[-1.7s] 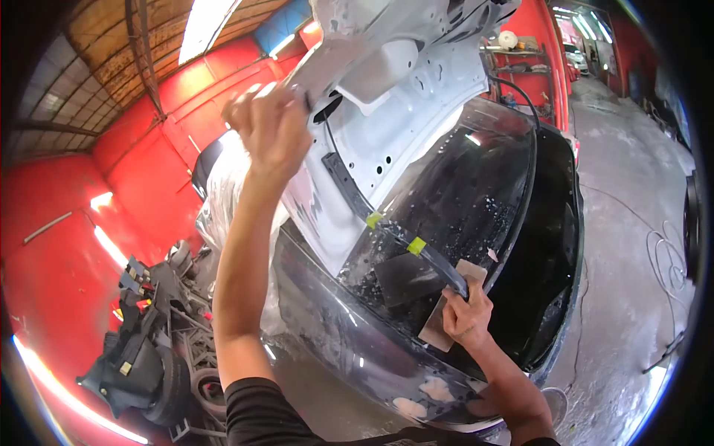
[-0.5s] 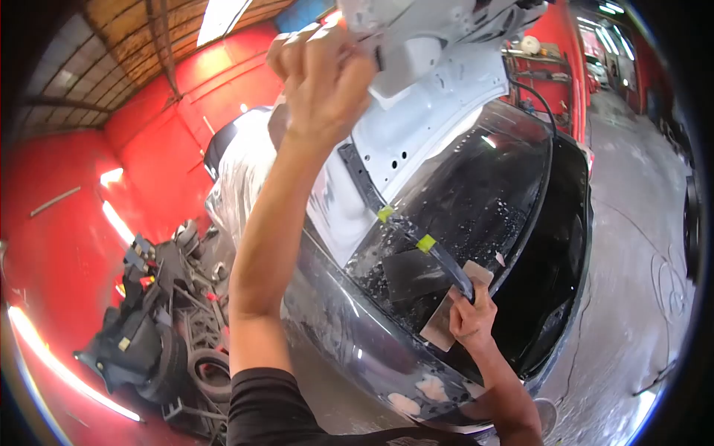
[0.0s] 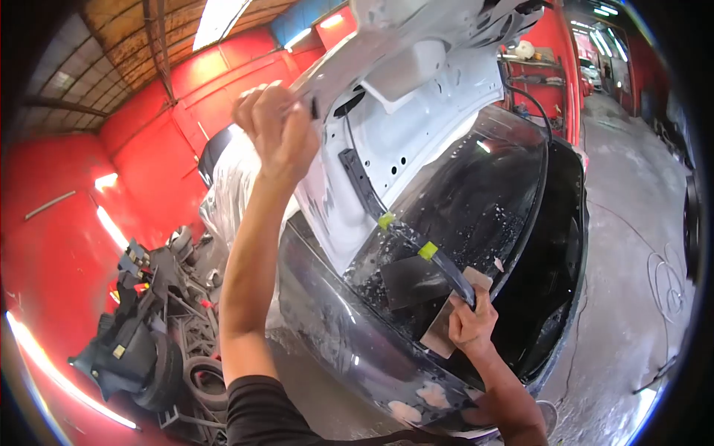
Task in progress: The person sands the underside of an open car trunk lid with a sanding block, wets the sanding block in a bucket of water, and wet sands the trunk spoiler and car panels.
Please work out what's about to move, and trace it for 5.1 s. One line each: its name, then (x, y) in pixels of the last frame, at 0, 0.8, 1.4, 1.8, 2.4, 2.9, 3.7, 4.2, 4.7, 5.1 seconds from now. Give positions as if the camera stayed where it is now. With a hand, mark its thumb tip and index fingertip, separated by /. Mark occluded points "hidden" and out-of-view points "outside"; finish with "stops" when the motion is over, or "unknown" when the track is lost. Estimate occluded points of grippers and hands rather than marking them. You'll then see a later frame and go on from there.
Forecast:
small black sanding block: (312, 108) (345, 63) (312, 101) (329, 84) (320, 97) (350, 72) (358, 63) (294, 99) (370, 43) (356, 53)
left hand: (302, 102)/(302, 109) (331, 60)/(318, 64) (312, 95)/(309, 101) (319, 89)/(320, 90) (315, 98)/(316, 95) (338, 82)/(338, 78) (334, 76)/(328, 78) (302, 88)/(289, 96) (372, 43)/(358, 45) (356, 48)/(338, 49)

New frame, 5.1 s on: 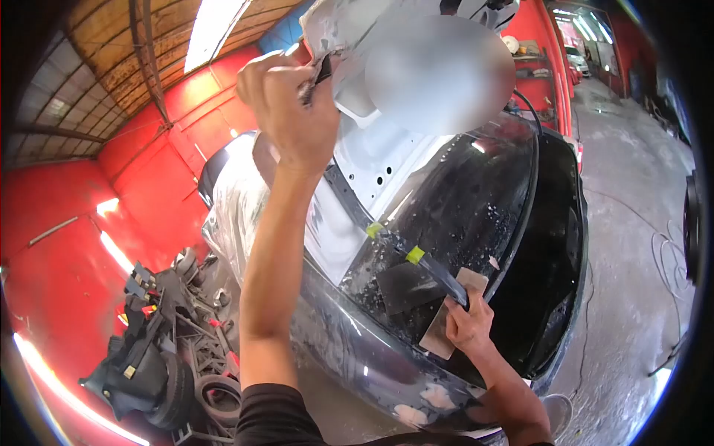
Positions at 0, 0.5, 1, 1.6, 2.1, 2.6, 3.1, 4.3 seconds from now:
small black sanding block: (320, 76) (275, 115) (339, 70) (285, 127) (304, 105) (290, 124) (312, 93) (313, 73)
left hand: (321, 71)/(303, 76) (304, 92)/(280, 101) (328, 86)/(326, 89) (342, 77)/(340, 82) (298, 116)/(288, 127) (282, 128)/(277, 141) (308, 97)/(304, 98) (323, 64)/(302, 77)

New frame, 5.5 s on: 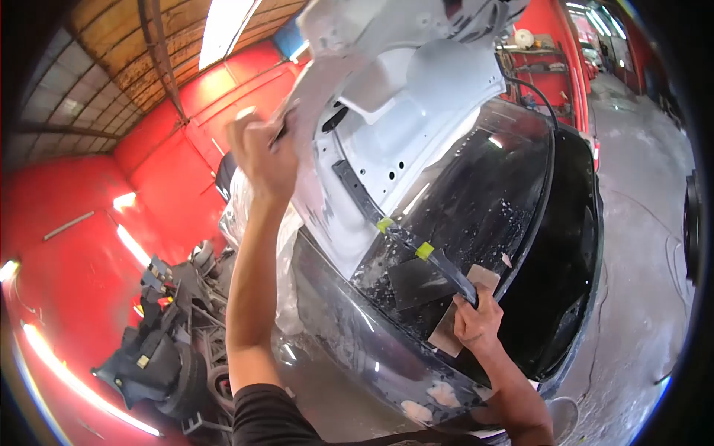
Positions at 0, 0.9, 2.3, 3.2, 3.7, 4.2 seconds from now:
small black sanding block: (280, 129) (333, 74) (291, 186) (603, 382) (568, 411) (553, 422)
left hand: (291, 118)/(275, 125) (316, 88)/(316, 81) (289, 189)/(285, 179) (531, 401)/(542, 385) (477, 372)/(473, 361) (463, 384)/(456, 371)
right hand: (460, 306)/(458, 298) (460, 306)/(458, 297) (461, 307)/(458, 297) (600, 391)/(607, 377) (551, 433)/(554, 426) (553, 425)/(556, 420)

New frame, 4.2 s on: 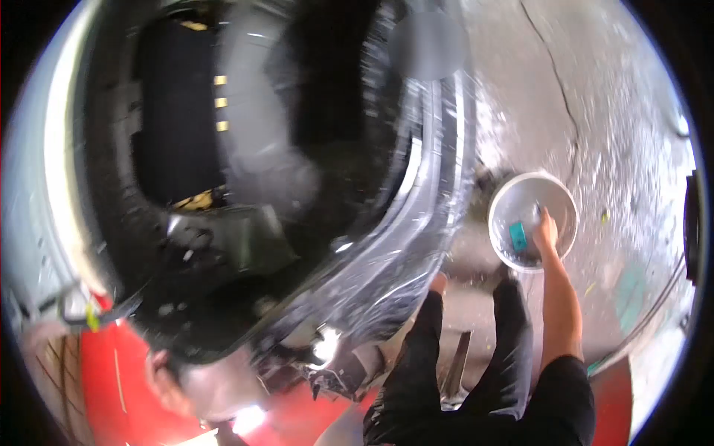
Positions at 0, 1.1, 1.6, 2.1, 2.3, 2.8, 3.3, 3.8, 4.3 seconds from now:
small black sanding block: (537, 213) (107, 356) (49, 335) (48, 332) (40, 340) (39, 351) (37, 335) hidden (37, 340)
left hand: (158, 376)/(151, 362) (133, 368)/(123, 362) (54, 375)/(47, 356) unknown
right hand: (539, 220)/(542, 207) (112, 358)/(101, 354) (56, 332)/(43, 335) (55, 331)/(43, 332) (47, 336)/(36, 341) unknown

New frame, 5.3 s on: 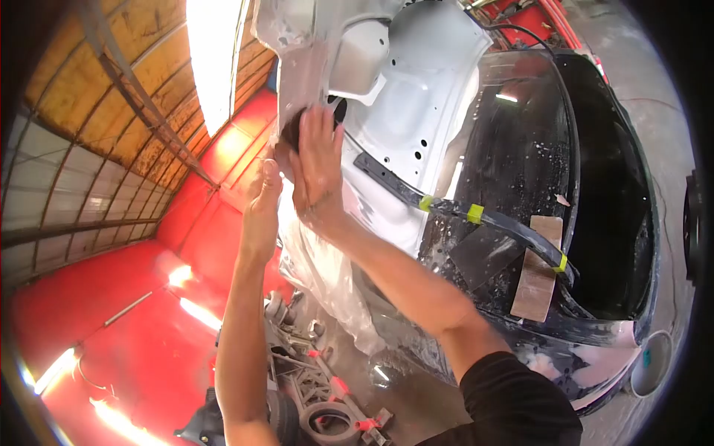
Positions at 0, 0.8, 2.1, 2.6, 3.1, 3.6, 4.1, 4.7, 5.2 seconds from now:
small black sanding block: (297, 128) (303, 56) (297, 74) (292, 121) (298, 74) (298, 79) (299, 98) (302, 62) (300, 143)
right hand: (290, 143)/(312, 101) (291, 100)/(317, 56) (290, 108)/(316, 64) (288, 150)/(307, 107) (290, 107)/(314, 62) (294, 112)/(315, 64) (293, 126)/(316, 84) (293, 96)/(319, 52) (298, 177)/(314, 136)

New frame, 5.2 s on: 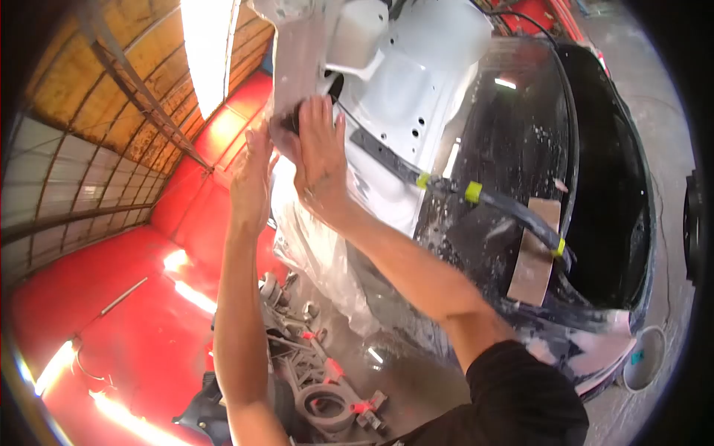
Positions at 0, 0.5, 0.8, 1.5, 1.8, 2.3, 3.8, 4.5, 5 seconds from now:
small black sanding block: (296, 117) (290, 93) (293, 105) (290, 110) (306, 167) (316, 113) (337, 84) (318, 119) (316, 124)
left hand: (248, 127)/(270, 113) (251, 130)/(271, 111) (253, 127)/(269, 110) (256, 132)/(271, 116) (251, 133)/(268, 116) (350, 172)/(350, 171) (345, 176)/(348, 172) stops
right hand: (293, 151)/(310, 110) (287, 132)/(305, 89) (285, 136)/(304, 95) (296, 141)/(301, 99) (327, 184)/(301, 159) (348, 98)/(300, 121) (367, 56)/(303, 90) (329, 84)/(297, 123) (332, 96)/(302, 133)

